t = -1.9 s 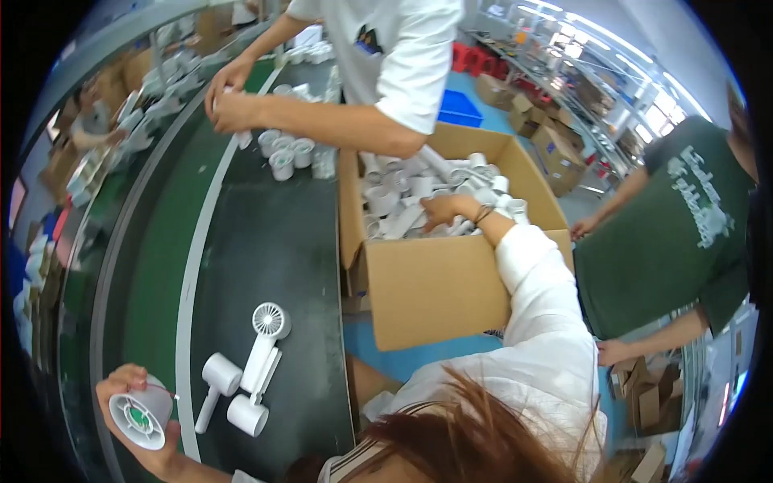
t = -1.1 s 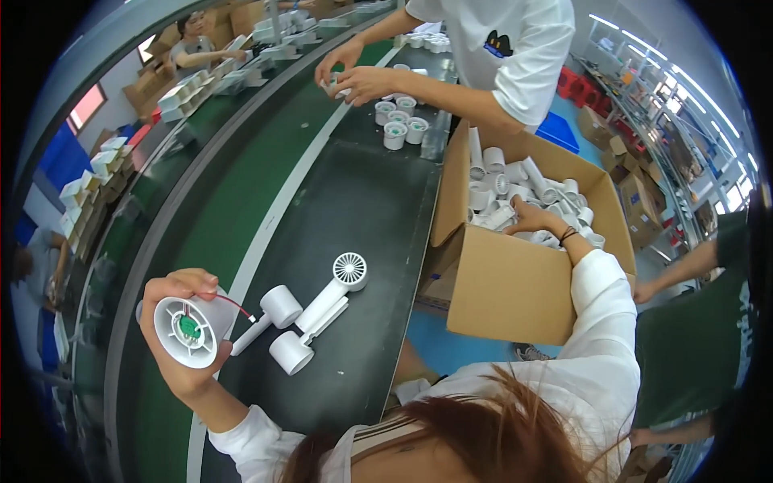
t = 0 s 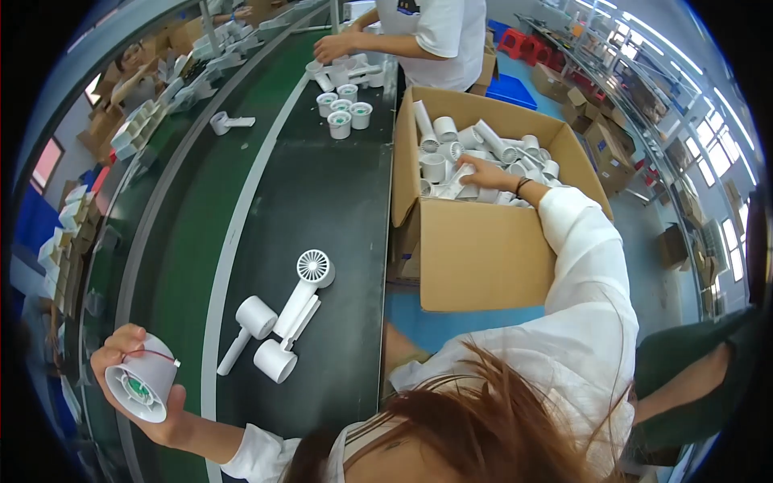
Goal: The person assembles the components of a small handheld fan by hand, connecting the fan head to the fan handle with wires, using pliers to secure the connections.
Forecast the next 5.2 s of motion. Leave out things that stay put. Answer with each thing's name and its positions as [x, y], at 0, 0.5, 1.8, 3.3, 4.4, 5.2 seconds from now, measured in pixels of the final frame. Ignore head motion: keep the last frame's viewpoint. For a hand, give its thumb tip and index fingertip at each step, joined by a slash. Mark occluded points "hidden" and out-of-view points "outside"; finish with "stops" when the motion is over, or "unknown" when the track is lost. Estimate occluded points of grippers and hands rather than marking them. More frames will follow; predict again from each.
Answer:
white fan motor module with red wire: [143, 379] [149, 385] [150, 438] outside outside [347, 454]
white fan housing with handle: hidden hidden [359, 138] [285, 286] [308, 444] [334, 417]
bunch of white fan housings: hidden [481, 162] [345, 148] [284, 278] stops
left hand: [180, 390]/[117, 350] [187, 395]/[124, 356] [192, 441]/[116, 420] outside [346, 475]/[305, 476] [369, 448]/[331, 448]
right hand: [463, 183]/[459, 169] [480, 169]/[475, 150] [363, 100]/[353, 84] [245, 276]/[244, 266] [321, 428]/[294, 429] [345, 390]/[336, 392]

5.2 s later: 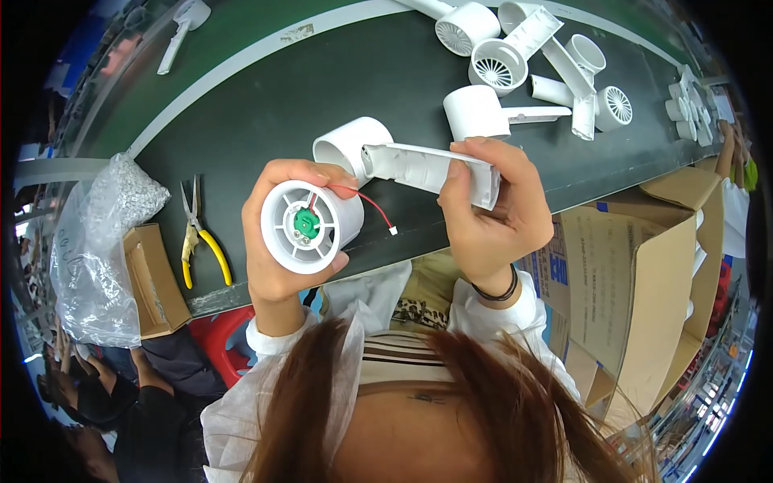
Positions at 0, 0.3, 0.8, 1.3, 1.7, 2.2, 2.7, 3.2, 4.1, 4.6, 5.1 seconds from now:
white fan motor module with red wire: [312, 223] [296, 210] [289, 214] [291, 213] [283, 209] [273, 194] [288, 164] [279, 165] [348, 235] [352, 243] [456, 190]
white fan housing with handle: [393, 161] [386, 151] [391, 156] [400, 136] [378, 144] [381, 179] [395, 186] [401, 167] [340, 153] [344, 154] [348, 178]
left hand: [342, 263]/[317, 182] [327, 255]/[299, 161] [324, 259]/[296, 162] [324, 258]/[297, 159] [323, 257]/[299, 152] [317, 239]/[274, 131] [302, 217]/[281, 102] [233, 186]/[304, 103] [287, 252]/[381, 174] [335, 260]/[390, 197] [394, 283]/[393, 203]
right hand: [461, 162]/[469, 136] [455, 163]/[453, 135] [443, 202]/[453, 170] [499, 172]/[440, 189] [444, 226]/[432, 188] [431, 238]/[438, 212] [448, 234]/[457, 214] [435, 243]/[449, 219] [376, 223]/[375, 160] [378, 302]/[385, 221] [491, 238]/[444, 126]

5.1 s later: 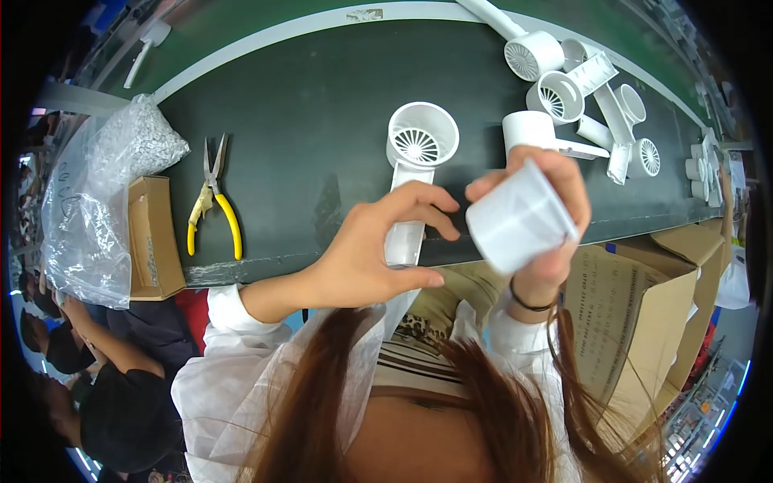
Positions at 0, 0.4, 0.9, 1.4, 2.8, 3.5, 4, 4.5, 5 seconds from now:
white fan motor module with red wire: [521, 219] [531, 154] [515, 147] [502, 141] [511, 165] [499, 156] [495, 153] stops
white fan housing with handle: [414, 173] [427, 177] [437, 183] [438, 180] [436, 181] [440, 161] [436, 160] [434, 159] [428, 159]
left hand: [435, 276]/[452, 207] [407, 249]/[454, 207] [417, 256]/[431, 155] [419, 254]/[425, 146] [414, 227]/[438, 180] [433, 201]/[458, 194] [435, 212]/[440, 206] [440, 210]/[439, 208] [430, 203]/[432, 203]
right hand: [547, 270]/[516, 154] [502, 151]/[522, 88] [491, 118]/[501, 99] [473, 108]/[504, 113] [479, 121]/[503, 124] [463, 132]/[484, 146] [458, 132]/[485, 149] [449, 128]/[477, 143] [455, 141]/[467, 114]

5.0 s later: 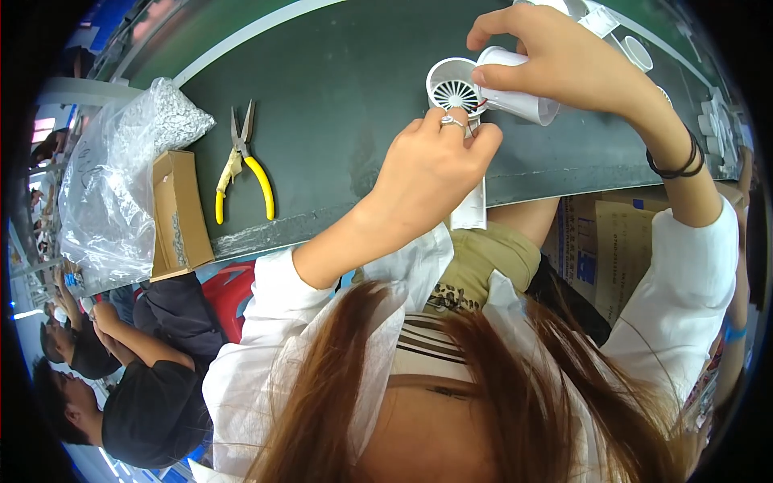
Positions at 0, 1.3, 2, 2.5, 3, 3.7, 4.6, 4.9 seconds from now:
white fan motor module with red wire: [517, 88] [484, 96] [466, 91] [457, 88] [458, 98] [451, 108] [453, 115] [450, 116]
white fan housing with handle: [457, 104] [459, 130] [439, 139] [437, 133] [426, 147] [418, 162] [428, 183] [426, 189]
left hand: [463, 148]/[465, 145] [454, 158]/[471, 138] [443, 155]/[463, 137] [436, 150]/[454, 131] [432, 161]/[447, 143] [432, 160]/[445, 143] [425, 163]/[441, 148] [419, 167]/[434, 152]
right hand: [482, 77]/[488, 59] [503, 123]/[504, 91] [470, 134]/[480, 100] [465, 132]/[475, 99] [459, 139]/[485, 120] [458, 154]/[482, 132] [458, 162]/[486, 136] [447, 150]/[453, 82]

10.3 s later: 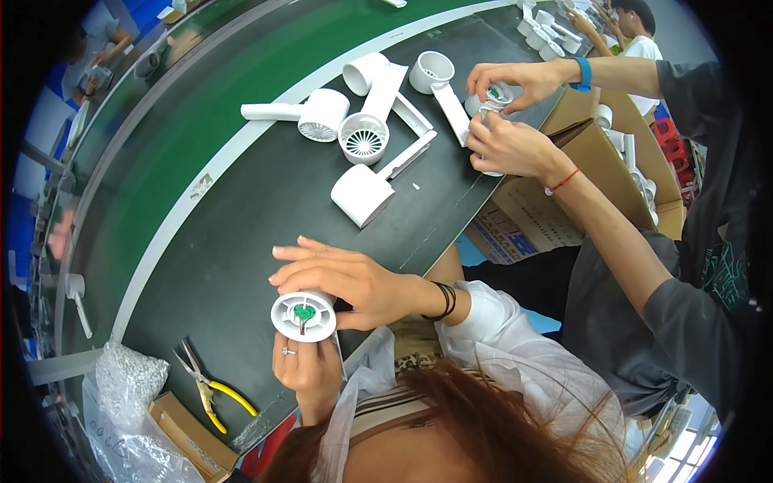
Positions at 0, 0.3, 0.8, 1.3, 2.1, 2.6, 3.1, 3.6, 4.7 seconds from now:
white fan motor module with red wire: [303, 314] [303, 314] [300, 311] [298, 311] [318, 292] [316, 265] [316, 283] [319, 281] [311, 299]
white fan housing with handle: [332, 344] [331, 343] [311, 347] [309, 348] [330, 330] [329, 303] [314, 299] [311, 292] [313, 288]
left hand: [317, 324]/[313, 312] [315, 324]/[311, 311] [314, 327]/[308, 313] [313, 324]/[305, 312] [321, 322]/[318, 316] [325, 309]/[323, 307] stops
right hand: [312, 321]/[286, 291] [310, 322]/[285, 290] [308, 319]/[287, 281] [306, 325]/[285, 289] [330, 344]/[319, 277] [329, 302]/[317, 246] [326, 312]/[283, 264] [320, 306]/[289, 263] [300, 288]/[292, 293]

